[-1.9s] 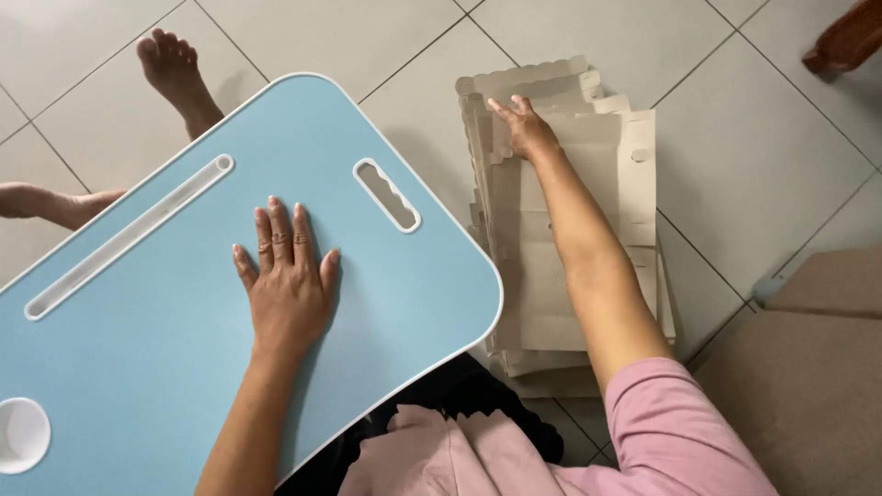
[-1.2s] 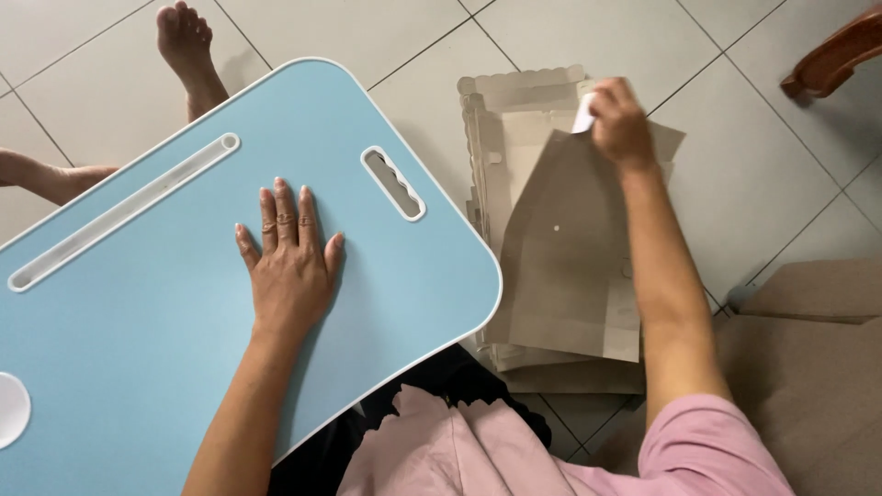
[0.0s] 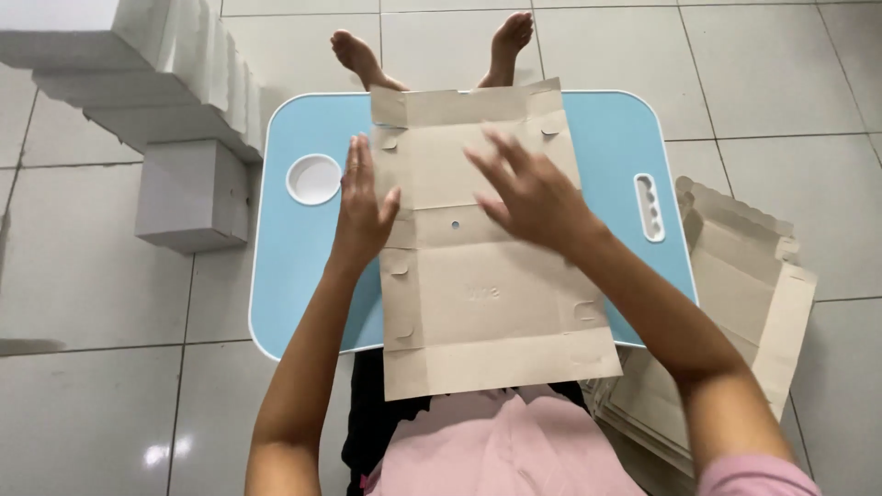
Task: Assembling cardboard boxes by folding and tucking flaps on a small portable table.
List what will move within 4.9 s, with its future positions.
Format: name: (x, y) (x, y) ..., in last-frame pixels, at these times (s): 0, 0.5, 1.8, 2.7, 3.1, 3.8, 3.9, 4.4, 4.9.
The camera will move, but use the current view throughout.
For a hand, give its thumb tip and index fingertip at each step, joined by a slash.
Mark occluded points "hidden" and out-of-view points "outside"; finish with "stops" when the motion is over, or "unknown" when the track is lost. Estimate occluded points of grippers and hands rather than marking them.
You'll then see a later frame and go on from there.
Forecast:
white and tan foldable cardboard box: (485, 231) (485, 223) (487, 217) (497, 206) (483, 193) (481, 188) (481, 189) (480, 206) (468, 210)
left hand: (394, 188)/(364, 137) (423, 378)/(439, 338) (492, 373)/(489, 296) (411, 211)/(396, 175) (471, 235)/(477, 192) (501, 243)/(497, 200) (501, 245)/(497, 198) (423, 185)/(410, 173) (446, 179)/(433, 148)
right hand: (476, 191)/(464, 149) (558, 381)/(551, 340) (472, 375)/(493, 302) (601, 187)/(619, 168) (541, 209)/(541, 176) (476, 107)/(484, 94) (488, 103)/(492, 105) (485, 168)/(487, 162) (456, 190)/(458, 159)

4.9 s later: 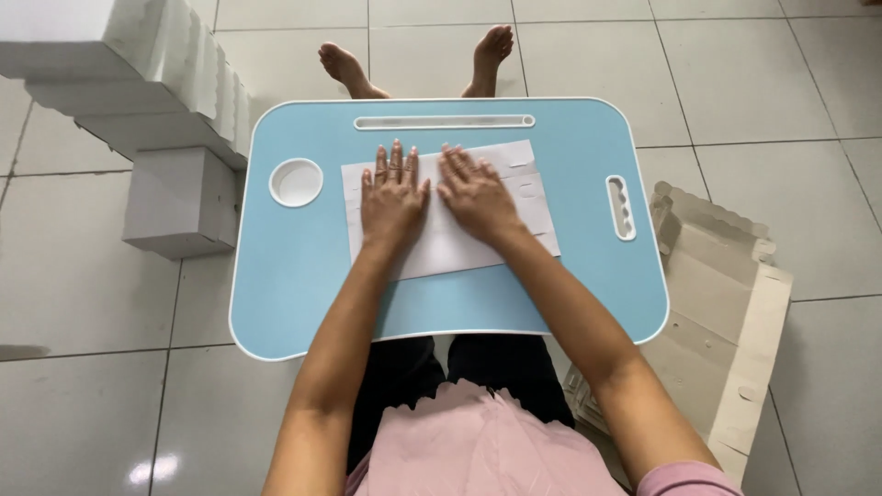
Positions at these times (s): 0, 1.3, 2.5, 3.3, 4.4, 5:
white and tan foldable cardboard box: (449, 211) (450, 208) (448, 210) (450, 210) (453, 220) (461, 230)
left hand: (427, 180)/(414, 151) (408, 180)/(394, 149) (413, 196)/(410, 164) (387, 184)/(380, 154) (409, 282)/(410, 281) (444, 326)/(427, 274)
right hand: (437, 191)/(439, 161) (505, 160)/(524, 133) (487, 174)/(510, 147) (506, 173)/(513, 162) (533, 295)/(553, 291) (490, 337)/(488, 289)

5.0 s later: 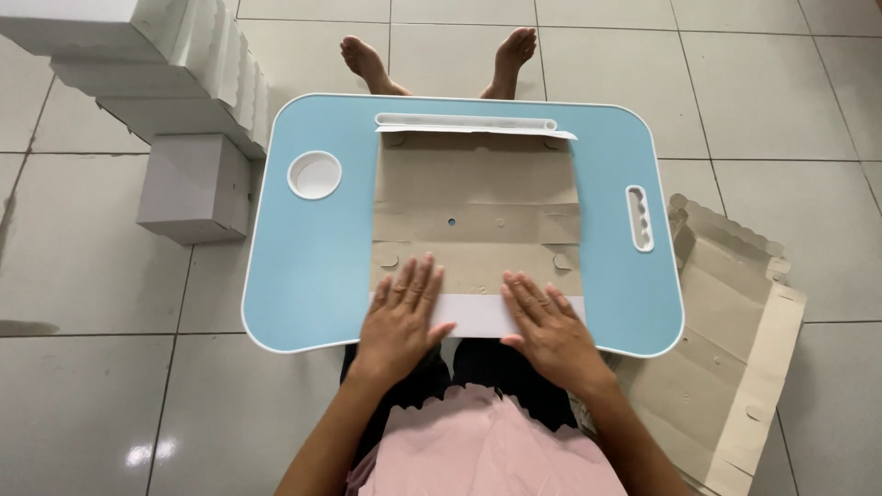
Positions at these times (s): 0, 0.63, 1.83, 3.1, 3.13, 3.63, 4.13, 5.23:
left hand: (455, 325)/(440, 272) (371, 334)/(374, 344) (450, 339)/(487, 316) (489, 253)/(483, 204) (497, 253)/(494, 203) (500, 274)/(508, 233) (483, 241)/(486, 197) (444, 155)/(431, 80)
right hand: (501, 338)/(501, 290) (593, 328)/(583, 337) (591, 266)/(598, 221) (508, 243)/(527, 206) (508, 243)/(527, 206) (586, 141)/(582, 115) (504, 156)/(499, 128) (504, 145)/(541, 92)

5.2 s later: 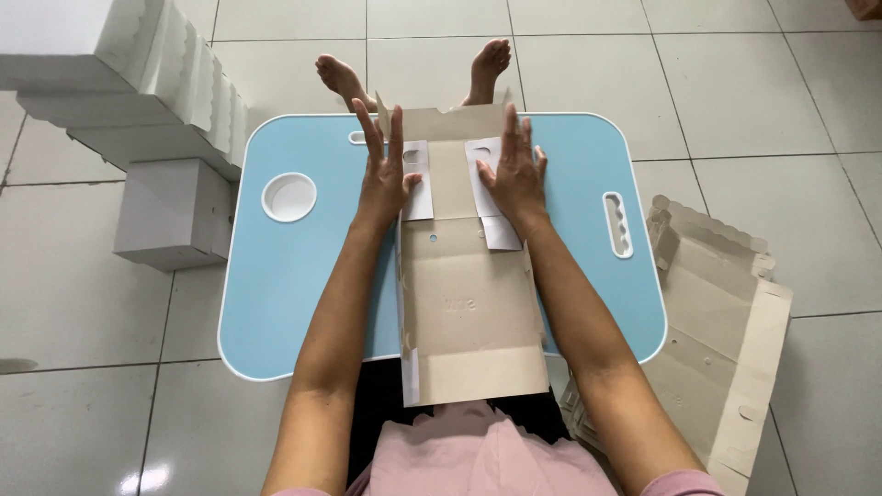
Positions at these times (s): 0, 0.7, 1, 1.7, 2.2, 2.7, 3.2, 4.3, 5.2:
white and tan foldable cardboard box: (462, 245) (465, 248) (460, 249) (454, 228) (456, 229) (456, 230) (450, 230) (435, 225) (469, 220)
left hand: (419, 172)/(399, 101) (378, 224)/(370, 188) (453, 328)/(432, 275) (466, 397)/(436, 327) (435, 373)/(424, 340) (401, 331)/(403, 316) (469, 347)/(462, 324) (477, 336)/(489, 316) (440, 317)/(420, 279)
right hand: (479, 159)/(511, 107) (561, 209)/(553, 178) (484, 329)/(500, 272) (488, 391)/(512, 322) (506, 368)/(518, 332) (531, 322)/(528, 305) (509, 315)/(527, 336) (492, 315)/(482, 305) (446, 343)/(447, 321)

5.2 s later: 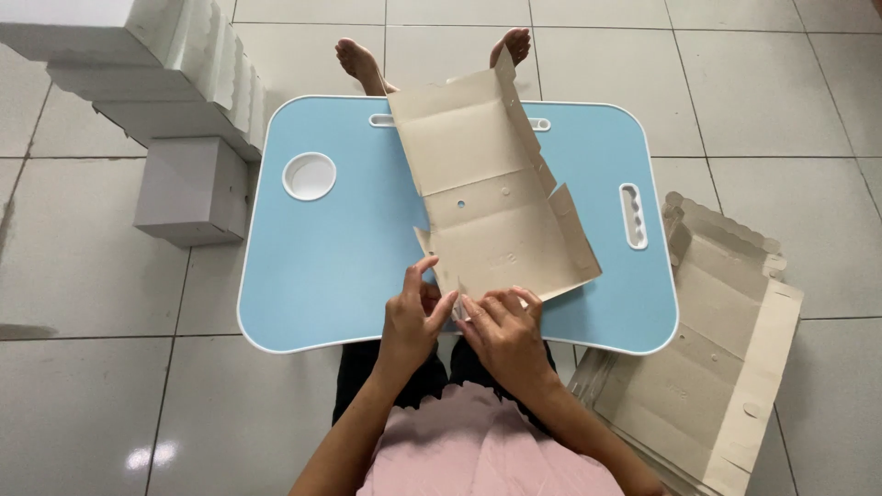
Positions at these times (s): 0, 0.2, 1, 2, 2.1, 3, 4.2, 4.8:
white and tan foldable cardboard box: (485, 201) (490, 198) (489, 197) (467, 191) (462, 180) (459, 176) (480, 168) (482, 164)
left hand: (454, 295)/(435, 257) (453, 294)/(434, 255) (455, 283)/(433, 253) (524, 169)/(523, 166) (516, 163)/(520, 156) (515, 192)/(519, 179) (413, 177)/(401, 177) (412, 180)/(404, 173)
right hand: (458, 320)/(461, 298) (480, 307)/(480, 292) (469, 302)/(463, 286) (534, 210)/(540, 228) (541, 197)/(536, 214) (526, 185)/(532, 199) (547, 142)/(556, 129) (440, 177)/(435, 175)

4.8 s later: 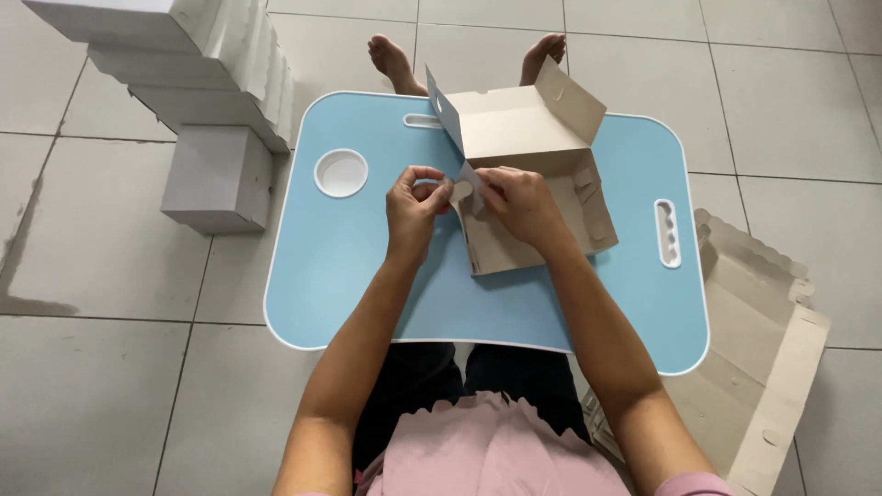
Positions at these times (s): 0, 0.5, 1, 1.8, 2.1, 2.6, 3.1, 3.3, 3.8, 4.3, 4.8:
white and tan foldable cardboard box: (524, 172) (520, 170) (517, 170) (503, 173) (495, 167) (496, 166) (512, 154) (511, 157) (478, 177) (487, 157) (478, 146)
left hand: (451, 185)/(443, 177) (457, 191)/(440, 176) (456, 191)/(435, 176) (444, 170)/(435, 179) (387, 129)/(387, 137) (451, 133)/(441, 134) (450, 133)/(438, 143) (424, 129)/(405, 106) (595, 171)/(578, 160) (550, 145)/(563, 142) (545, 144)/(558, 140)
right hand: (482, 183)/(475, 181) (477, 197)/(469, 184) (471, 203)/(463, 183) (452, 208)/(442, 197) (617, 125)/(602, 120) (557, 122)/(557, 125) (541, 143)/(621, 98) (545, 147)/(617, 107) (525, 172)/(572, 124) (572, 153)/(575, 133) (568, 142)/(561, 145)

